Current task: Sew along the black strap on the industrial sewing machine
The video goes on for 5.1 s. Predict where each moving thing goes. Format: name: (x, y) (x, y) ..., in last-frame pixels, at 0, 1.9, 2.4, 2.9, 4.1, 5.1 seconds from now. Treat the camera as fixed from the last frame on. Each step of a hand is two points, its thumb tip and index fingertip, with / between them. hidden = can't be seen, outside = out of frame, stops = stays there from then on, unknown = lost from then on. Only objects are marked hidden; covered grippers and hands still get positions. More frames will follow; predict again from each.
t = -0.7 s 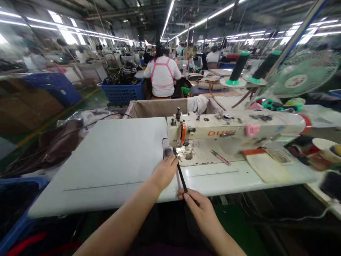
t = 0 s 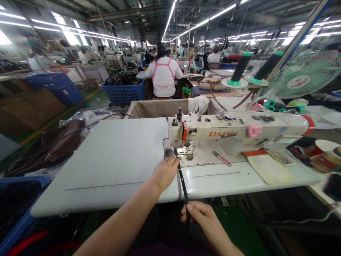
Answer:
black strap: (183, 185) (182, 167) (182, 168) (182, 181) stops

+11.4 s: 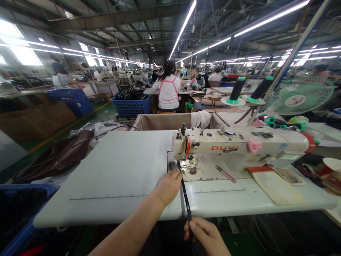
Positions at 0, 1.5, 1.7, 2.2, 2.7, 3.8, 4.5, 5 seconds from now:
right hand: (189, 220)/(185, 232) (187, 227)/(188, 234) (185, 221)/(187, 228) (184, 201)/(182, 201) (187, 206)/(187, 224) (187, 224)/(189, 233) (188, 217)/(185, 232) (188, 218)/(188, 236)

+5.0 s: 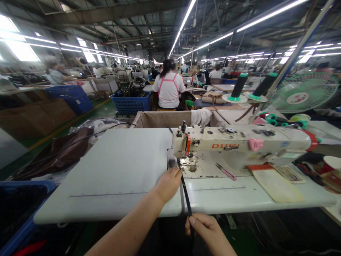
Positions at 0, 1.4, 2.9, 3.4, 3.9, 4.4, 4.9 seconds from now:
right hand: (188, 215)/(187, 233) (183, 204)/(187, 215) (188, 215)/(187, 233) (187, 219)/(186, 228) (188, 213)/(183, 230) (189, 217)/(186, 235) (188, 217)/(187, 236)

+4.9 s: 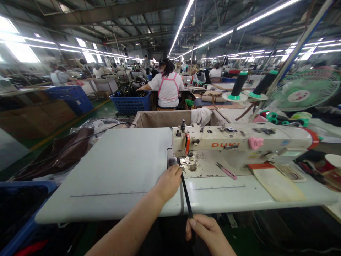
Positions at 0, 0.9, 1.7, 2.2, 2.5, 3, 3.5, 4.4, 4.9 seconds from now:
right hand: (188, 216)/(187, 235) (189, 214)/(183, 222) (188, 228)/(185, 242) (188, 226)/(187, 245) (188, 222)/(188, 242) (188, 223)/(188, 243) (187, 223)/(188, 242) (185, 221)/(186, 241) (185, 217)/(182, 223)

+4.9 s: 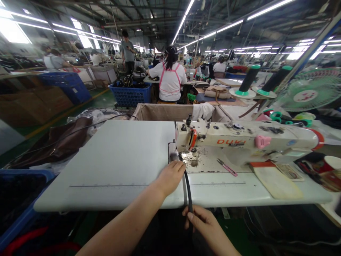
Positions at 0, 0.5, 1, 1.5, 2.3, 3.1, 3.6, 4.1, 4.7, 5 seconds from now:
left hand: (182, 170)/(185, 167) (180, 172)/(184, 171) (181, 173)/(185, 173) (180, 167)/(184, 167) (176, 166)/(181, 163) (176, 165)/(179, 164) (175, 167)/(176, 166) stops
right hand: (187, 211)/(182, 216) (182, 206)/(183, 219) (190, 178)/(192, 187) (197, 173)/(203, 187) (198, 174)/(204, 187) (199, 178)/(205, 192) (197, 181)/(203, 196) (195, 186)/(200, 198) (194, 188)/(204, 200) (194, 188)/(203, 200)

